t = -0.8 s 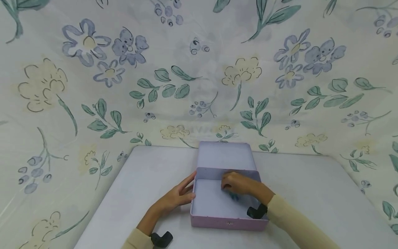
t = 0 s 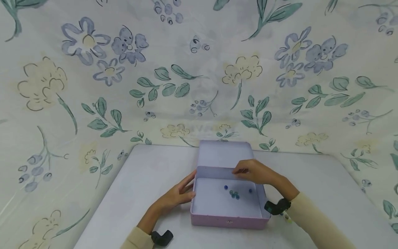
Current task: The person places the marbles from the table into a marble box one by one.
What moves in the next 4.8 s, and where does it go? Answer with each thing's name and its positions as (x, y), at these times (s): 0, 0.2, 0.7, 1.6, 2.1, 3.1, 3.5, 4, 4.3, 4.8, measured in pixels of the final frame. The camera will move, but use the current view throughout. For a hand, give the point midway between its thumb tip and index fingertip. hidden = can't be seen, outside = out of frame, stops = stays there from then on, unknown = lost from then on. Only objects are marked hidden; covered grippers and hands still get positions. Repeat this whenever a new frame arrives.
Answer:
green marble: (281, 210) (281, 210) (281, 210) (278, 207) (271, 190) (228, 179) hidden hidden hidden hidden
right hand: (224, 175) (238, 175) (264, 194) (265, 205) (259, 190) (217, 180) (211, 185) (209, 187) (210, 188) (211, 190)

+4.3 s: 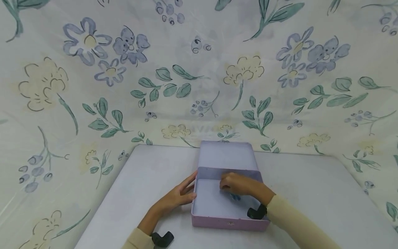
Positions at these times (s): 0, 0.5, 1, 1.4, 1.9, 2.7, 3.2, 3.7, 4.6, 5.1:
blue marble: (283, 215) (283, 215) (283, 215) (283, 215) (283, 215) (280, 215) (277, 208) (274, 196) (239, 179) (226, 178)
right hand: (211, 189) (212, 191) (227, 176) (264, 185) (271, 209) (269, 216) (266, 209) (264, 196) (228, 180) (216, 179)

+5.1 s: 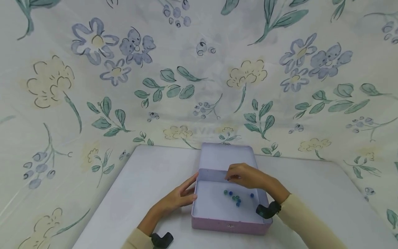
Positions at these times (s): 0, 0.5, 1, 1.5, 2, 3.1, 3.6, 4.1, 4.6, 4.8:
blue marble: (228, 180) (223, 185) hidden hidden hidden (228, 192) stops
right hand: (217, 181) (212, 186) (213, 188) (213, 188) (214, 189) (241, 175) (267, 193) (273, 216) (272, 220) (273, 221)

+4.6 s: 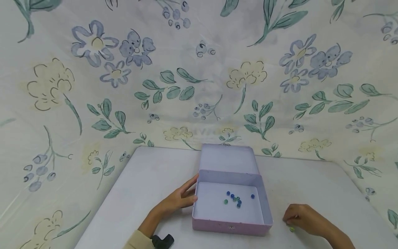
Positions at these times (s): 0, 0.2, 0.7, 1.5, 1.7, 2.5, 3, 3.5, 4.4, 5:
brown marble: (286, 222) (287, 222) (284, 218) (262, 185) (249, 181) (220, 187) (221, 191) stops
right hand: (273, 221) (274, 223) (273, 217) (250, 184) (238, 181) (210, 187) (211, 190) (211, 193) (213, 184) (250, 191)

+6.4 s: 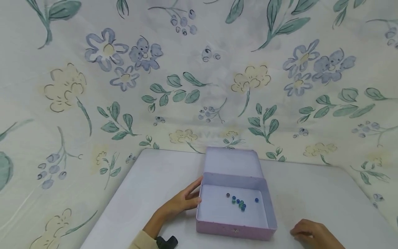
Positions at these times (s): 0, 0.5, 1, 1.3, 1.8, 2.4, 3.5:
yellow marble: (294, 235) (288, 222) (259, 189) (240, 183) (228, 186) hidden hidden
right hand: (281, 235) (275, 220) (247, 188) (229, 183) (217, 187) (217, 190) (218, 196)

